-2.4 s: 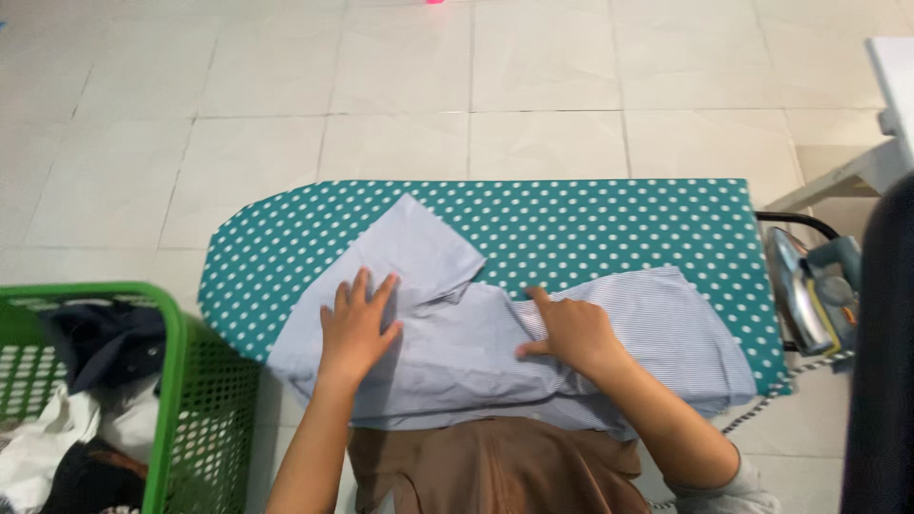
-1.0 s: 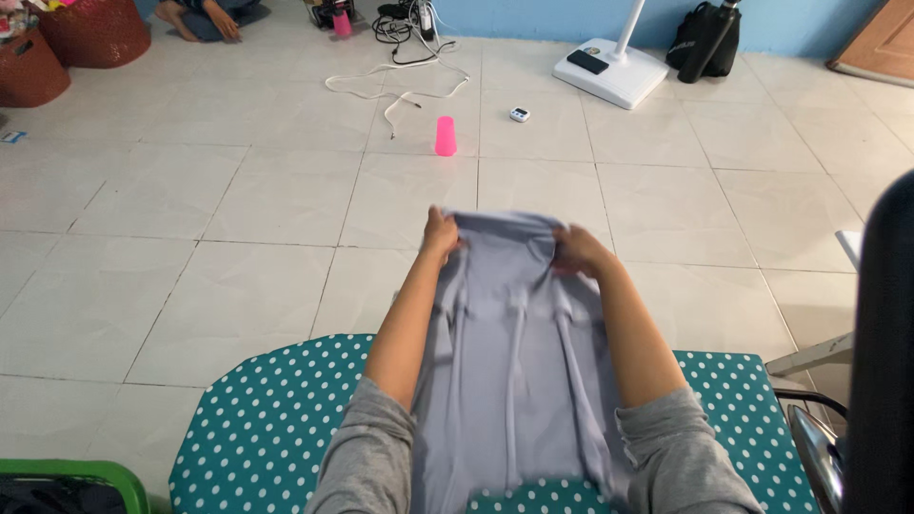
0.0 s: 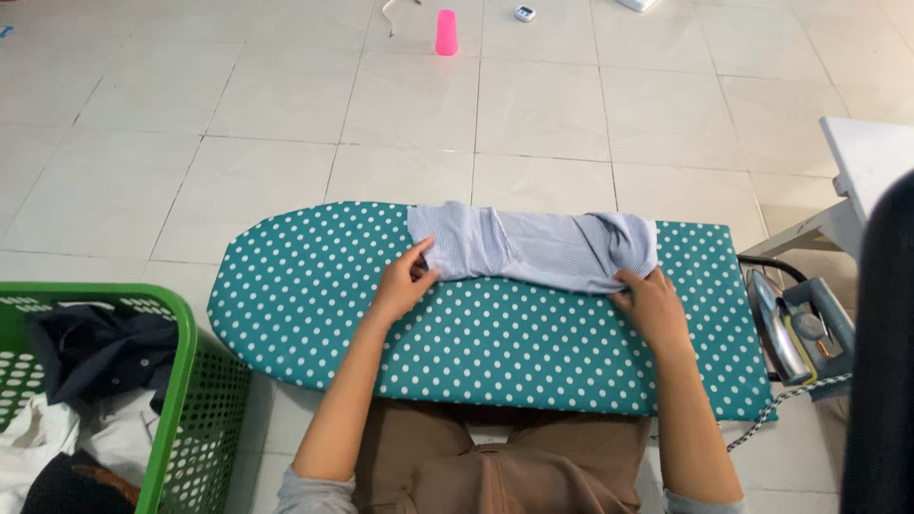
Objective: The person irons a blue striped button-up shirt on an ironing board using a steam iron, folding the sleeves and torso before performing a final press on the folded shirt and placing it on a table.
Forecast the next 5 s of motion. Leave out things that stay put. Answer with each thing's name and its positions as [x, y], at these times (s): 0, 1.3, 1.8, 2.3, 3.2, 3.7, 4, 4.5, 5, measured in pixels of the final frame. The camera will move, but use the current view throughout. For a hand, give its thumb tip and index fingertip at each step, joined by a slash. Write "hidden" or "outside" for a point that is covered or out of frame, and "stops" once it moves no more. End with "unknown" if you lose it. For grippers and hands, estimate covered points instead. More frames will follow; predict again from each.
blue striped button-up shirt: [531, 247] [522, 268] [521, 263] [505, 261] [495, 260] [490, 260] [491, 258] [490, 264] [496, 267]
left hand: [434, 273]/[437, 244] [453, 223]/[430, 219] [406, 212]/[403, 218] [383, 234]/[387, 240] [358, 214]/[356, 213] [434, 341]/[425, 318] [407, 256]/[381, 253] [385, 274]/[389, 272] [382, 233]/[355, 234]
right hand: [609, 294]/[618, 270] [511, 269]/[513, 255] [487, 300]/[506, 243] [485, 307]/[501, 245] [485, 313]/[493, 248] [495, 336]/[507, 332] [532, 290]/[534, 276] [537, 310]/[551, 305] [529, 327]/[536, 314]

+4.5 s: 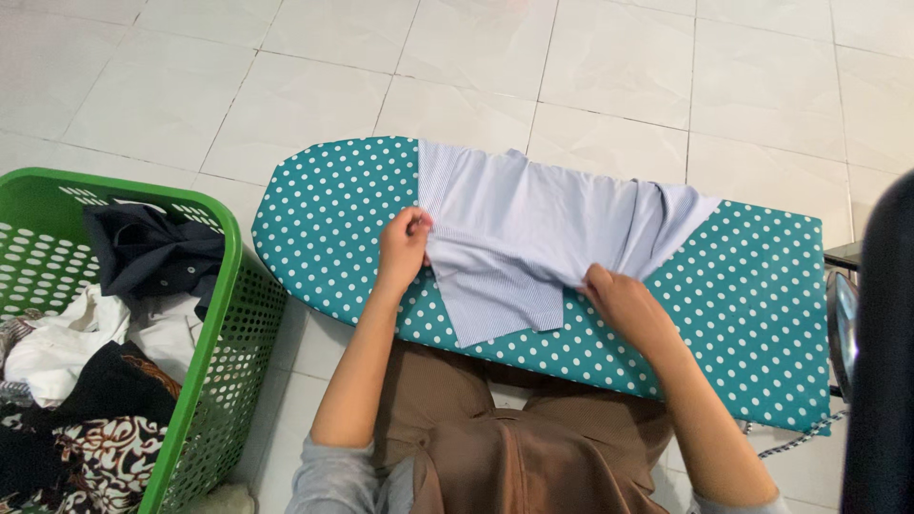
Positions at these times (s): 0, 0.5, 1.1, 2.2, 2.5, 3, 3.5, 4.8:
blue striped button-up shirt: [540, 231] [545, 234] [552, 227] [516, 246] [504, 250] [500, 234] [470, 223] [472, 237]
left hand: [426, 227]/[430, 225] [427, 183]/[399, 179] [453, 158]/[446, 133] [386, 278]/[376, 247] [389, 318]/[371, 287] [363, 285]/[346, 258] [352, 330]/[335, 295] [543, 301]/[545, 291]
right hand: [582, 288]/[598, 285] [572, 305]/[582, 293] [568, 290]/[574, 281] [577, 336]/[578, 323] [539, 364]/[539, 343] [383, 226]/[364, 196] [359, 205]/[346, 175] [628, 272]/[636, 286]

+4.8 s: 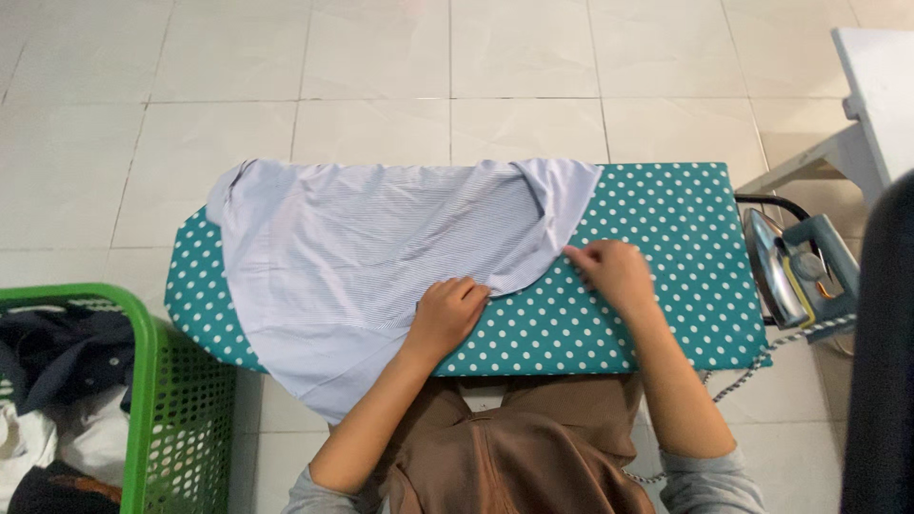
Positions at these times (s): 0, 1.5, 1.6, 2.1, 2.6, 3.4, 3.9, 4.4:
blue striped button-up shirt: [393, 257] [468, 243] [463, 239] [468, 222] stops
gray and silver steam iron: [797, 268] [797, 268] [797, 268] [797, 268] [797, 268] [764, 248] [644, 273] [648, 269]
left hand: [486, 302]/[486, 291] [514, 324]/[504, 309] [526, 295]/[515, 285] [543, 273]/[557, 234] [545, 276]/[558, 236] [593, 318]/[617, 279] [534, 289]/[539, 215] [537, 298]/[544, 214]
right hand: [566, 252]/[578, 264] [693, 223]/[716, 199] [652, 197]/[649, 176] [641, 199]/[664, 169] [708, 277]/[721, 250] [771, 214]/[814, 234] [607, 268]/[650, 263] [626, 249]/[670, 253]

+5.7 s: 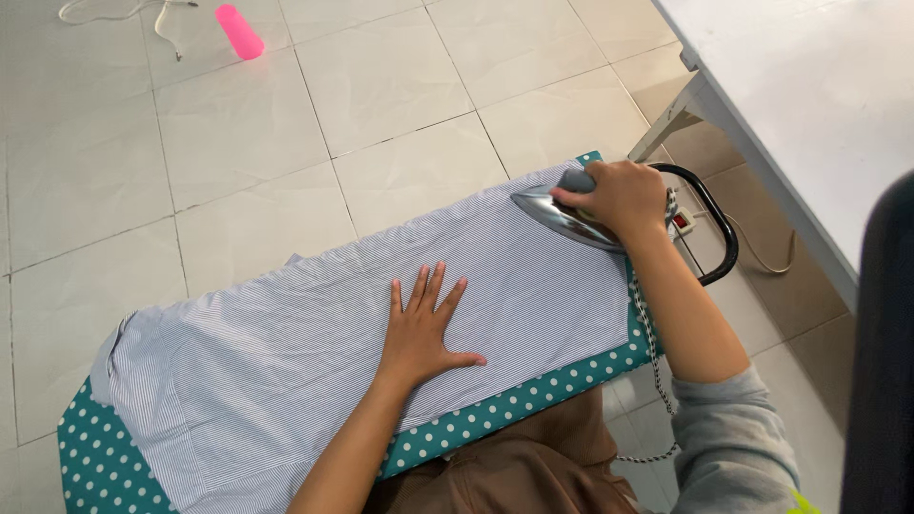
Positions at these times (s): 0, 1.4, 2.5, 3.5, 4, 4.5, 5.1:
gray and silver steam iron: [588, 210] [590, 255] [721, 299] [557, 341] [462, 376] [371, 395] [325, 388]
left hand: [487, 371]/[463, 279] [488, 375]/[464, 282] [586, 394]/[598, 332] [332, 442]/[282, 401] [332, 458]/[270, 418] [249, 421]/[206, 399] [140, 385]/[127, 405]
right hand: [548, 200]/[590, 191] [560, 255]/[605, 246] [701, 275]/[755, 293] [524, 359]/[567, 336] [427, 403]/[458, 373] [342, 418]/[364, 383] [288, 418]/[322, 381]

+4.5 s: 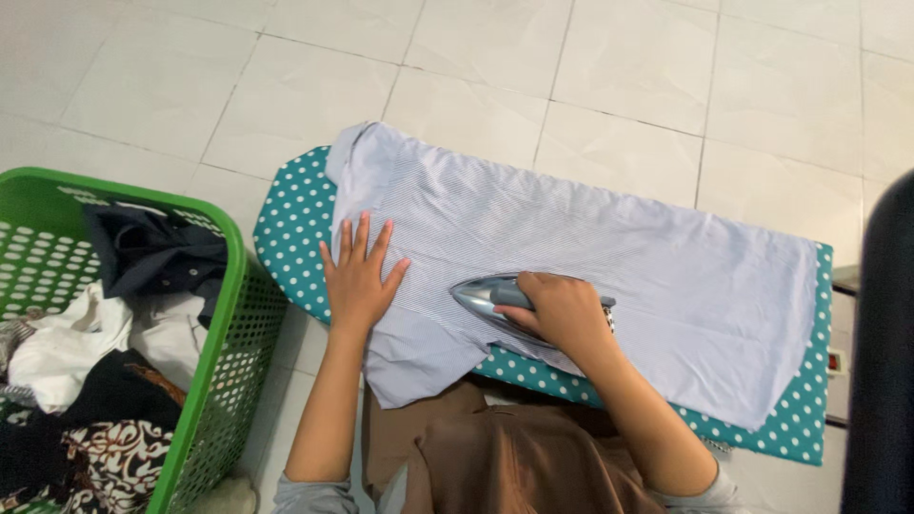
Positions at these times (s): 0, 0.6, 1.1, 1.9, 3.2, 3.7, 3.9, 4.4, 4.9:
blue striped button-up shirt: [543, 264] [538, 260] [515, 247] [488, 246] [476, 247] [486, 250] [486, 248] [516, 255] [519, 273]
gray and silver steam iron: [526, 306] [488, 275] [446, 232] [404, 226] [395, 222] [389, 247] [432, 275] [459, 299] [505, 334]
left hand: [408, 261]/[387, 222] [343, 178]/[323, 187] [337, 170]/[324, 187] [323, 213]/[312, 230] [286, 208]/[304, 214] [320, 212]/[312, 222] [318, 212]/[311, 221] [331, 234]/[324, 244] [404, 258]/[395, 227]
right hand: [503, 308]/[531, 293] [459, 279]/[496, 268] [420, 222]/[452, 212] [378, 224]/[407, 211] [365, 228]/[399, 215] [356, 248]/[396, 235] [403, 277]/[437, 259] [435, 304]/[474, 294] [477, 342]/[517, 330]

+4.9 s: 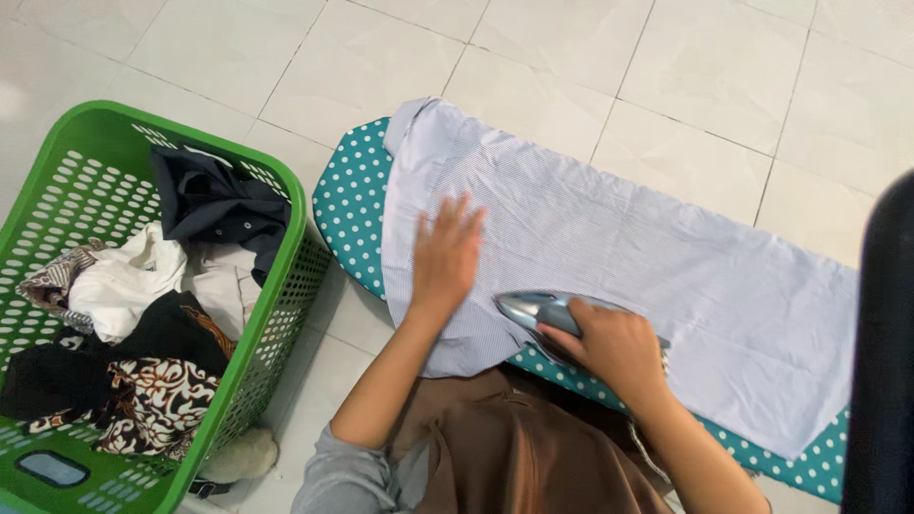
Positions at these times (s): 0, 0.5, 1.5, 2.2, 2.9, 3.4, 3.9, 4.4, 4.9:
gray and silver steam iron: [571, 326] [628, 350] [513, 239] [528, 210] [560, 294] [666, 334] [734, 359] [657, 328] [643, 274]
left hand: [476, 237]/[472, 204] [479, 248]/[471, 206] [432, 195]/[434, 161] [437, 197]/[436, 162] [482, 230]/[485, 193] [495, 240]/[499, 202] [560, 279]/[571, 240] [558, 275]/[566, 235] [559, 277]/[562, 230]
right hand: [543, 329]/[583, 323] [603, 347]/[646, 347] [485, 234]/[514, 228] [497, 193]/[534, 197] [532, 298]/[564, 290] [652, 314]/[690, 330] [728, 335]/[765, 358] [627, 330]/[661, 323] [619, 255]/[648, 264]

